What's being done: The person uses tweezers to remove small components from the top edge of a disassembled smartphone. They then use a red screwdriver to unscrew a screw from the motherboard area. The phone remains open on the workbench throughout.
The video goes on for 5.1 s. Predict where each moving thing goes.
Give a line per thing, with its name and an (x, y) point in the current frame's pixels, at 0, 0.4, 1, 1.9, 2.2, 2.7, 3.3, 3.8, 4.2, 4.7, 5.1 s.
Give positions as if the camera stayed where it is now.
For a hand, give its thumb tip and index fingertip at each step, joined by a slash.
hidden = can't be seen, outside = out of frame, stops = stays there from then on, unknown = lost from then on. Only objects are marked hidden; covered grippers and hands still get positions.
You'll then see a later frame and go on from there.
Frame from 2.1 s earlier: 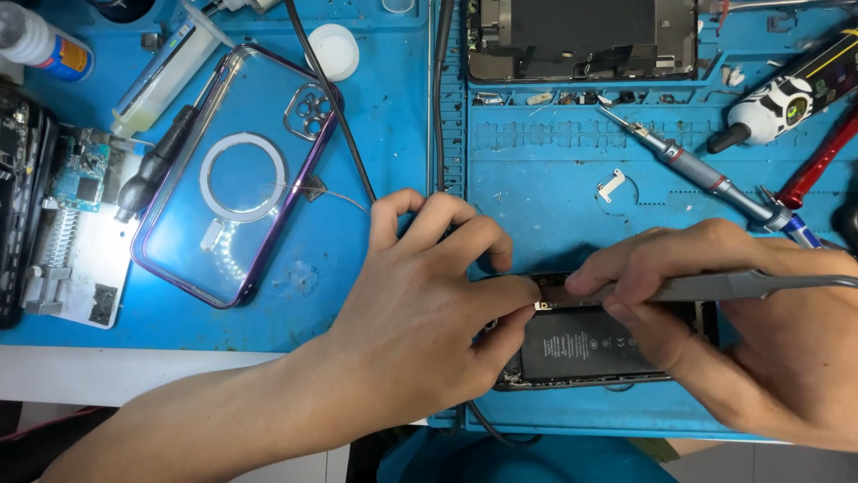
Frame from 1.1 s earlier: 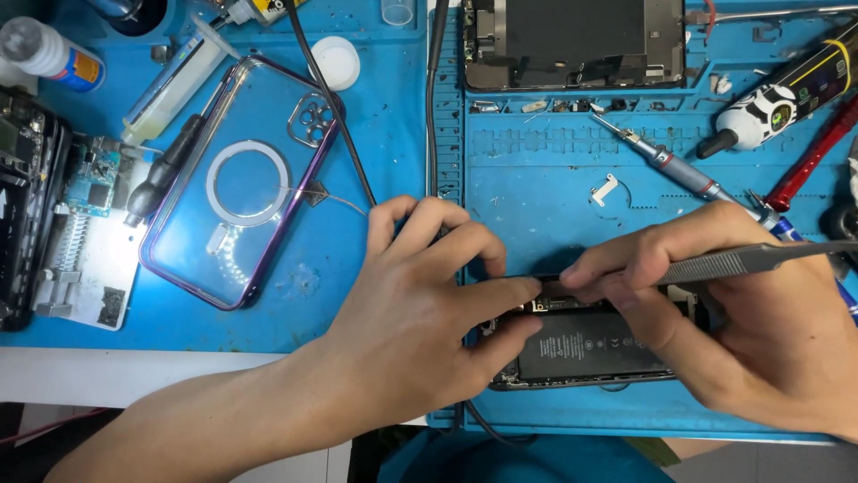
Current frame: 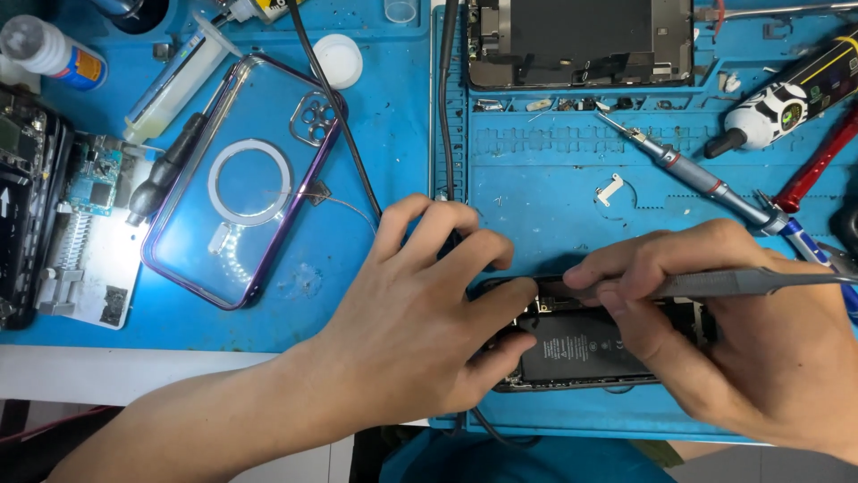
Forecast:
curved metal tweezers: (724, 283) (723, 276) (726, 275) (710, 267) (706, 267) (705, 266) (712, 262) (709, 266) (709, 271) stops
left hand: (537, 341)/(521, 299) (526, 343)/(519, 302) (508, 346)/(528, 303) (515, 368)/(530, 303) (512, 372)/(528, 305) (518, 379)/(539, 299) (521, 385)/(529, 302) stops
right hand: (627, 314)/(623, 278) (628, 307)/(629, 274) (634, 299)/(628, 280) (628, 298)/(614, 283) (624, 299)/(610, 280) (619, 298)/(610, 279) (623, 292)/(616, 283) (620, 300)/(616, 284) stops

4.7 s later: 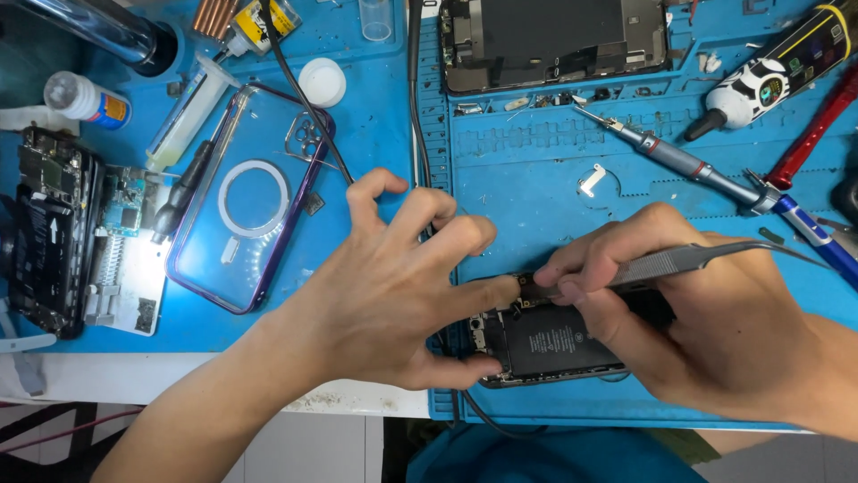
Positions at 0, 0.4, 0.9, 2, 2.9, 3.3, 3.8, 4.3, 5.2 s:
curved metal tweezers: (677, 259) (676, 254) (679, 252) (673, 247) (652, 250) (678, 239) (662, 237) (654, 228) (671, 241)
right hand: (587, 290)/(589, 277) (588, 285)/(595, 272) (587, 280)/(593, 270) (588, 279)/(590, 272) (572, 285)/(581, 275) (579, 278)/(591, 266) (564, 273)/(584, 266) (566, 268)/(591, 254) (568, 269)/(594, 262)

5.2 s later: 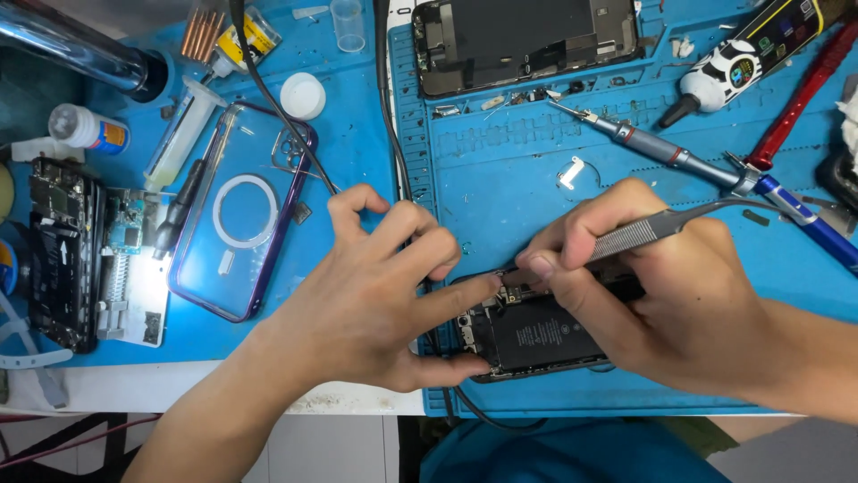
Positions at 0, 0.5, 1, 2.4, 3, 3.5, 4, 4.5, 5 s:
curved metal tweezers: (641, 232) (717, 171) (676, 172) (618, 232) (625, 233) (652, 238) (805, 65) (753, 188) (760, 284)
left hand: (489, 370)/(489, 289) (492, 365)/(491, 278) (509, 379)/(496, 315) (502, 389)/(492, 317) (501, 388)/(491, 319) (506, 394)/(494, 319) (501, 395)/(500, 328) (452, 308)/(450, 293) (461, 279)/(446, 277)
right hand: (544, 265)/(567, 257) (594, 218)/(631, 194) (578, 251)/(579, 224) (551, 271)/(571, 252) (554, 273)/(567, 261) (551, 269)/(576, 255) (670, 132)/(666, 112) (716, 201)/(692, 168) (724, 280)/(691, 205)

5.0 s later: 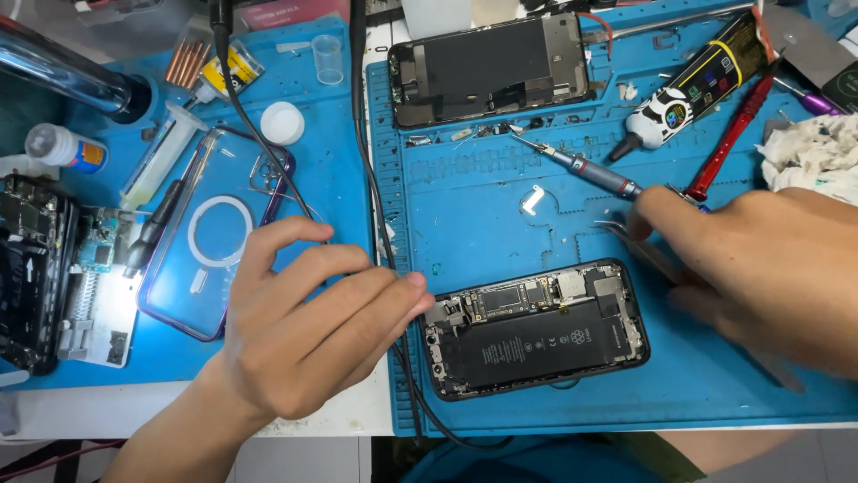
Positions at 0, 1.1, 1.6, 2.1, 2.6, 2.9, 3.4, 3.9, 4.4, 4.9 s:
curved metal tweezers: (697, 298) (716, 338) stops
small silver metal bracket: (532, 200) hidden (535, 271) (516, 286) (513, 287) (514, 286) (513, 289) hidden hidden hidden
left hand: (429, 291)/(415, 290) (427, 296)/(399, 288) (495, 293)/(495, 289) (515, 308)/(514, 296) (514, 316)/(520, 303) (507, 315)/(511, 302) (507, 318)/(518, 303) (518, 322)/(527, 308) (520, 328)/(534, 305) (522, 338)/(538, 308)
right hand: (676, 297)/(645, 228) (580, 180)/(556, 185) (561, 274)/(529, 265) (569, 274)/(538, 285) (565, 292)/(540, 298) (553, 287)/(554, 300) (555, 289)/(559, 303) (549, 292)/(558, 300) (556, 299)/(564, 307) (559, 302)/(569, 304)

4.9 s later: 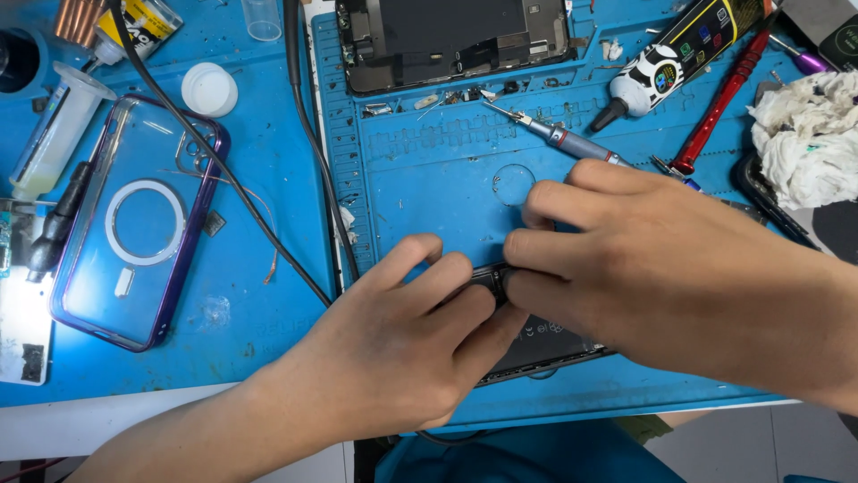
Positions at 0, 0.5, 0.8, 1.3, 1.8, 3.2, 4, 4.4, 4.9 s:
left hand: (505, 332)/(522, 299) (510, 332)/(524, 298) (508, 331)/(522, 299) (510, 333)/(525, 299) (512, 333)/(530, 292) (497, 361)/(530, 297) (496, 376)/(531, 296) stops
right hand: (543, 289)/(554, 290) (554, 300)/(566, 295) (554, 301)/(561, 297) (563, 295)/(542, 297) (569, 295)/(530, 288) (547, 295)/(515, 280) (541, 289)/(535, 285) (538, 289)/(548, 291) (543, 289)/(555, 286)

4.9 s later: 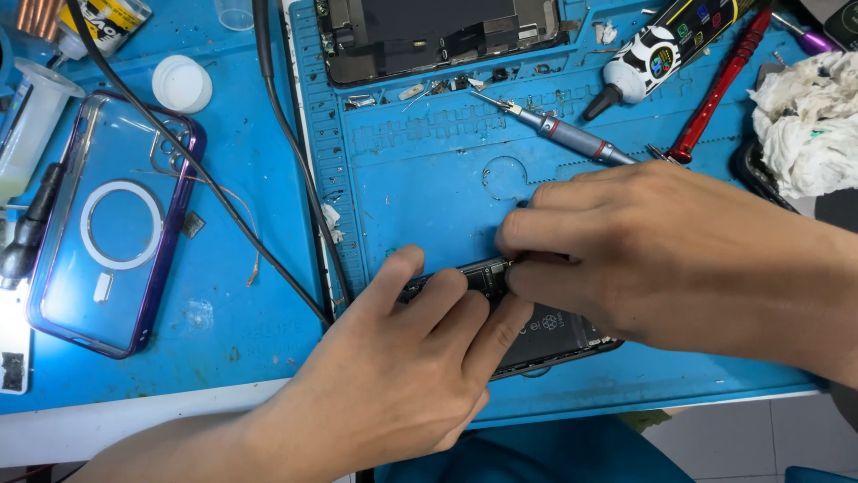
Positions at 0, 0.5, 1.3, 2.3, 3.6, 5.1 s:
left hand: (490, 370)/(520, 288) (497, 347)/(515, 297) (502, 353)/(523, 293) (501, 354)/(529, 294) (498, 360)/(525, 290) (507, 351)/(518, 314)
right hand: (534, 285)/(546, 281) (535, 284)/(517, 281) (517, 281)/(500, 272) (525, 270)/(529, 275) (522, 271)/(542, 280) (563, 304)/(536, 273)

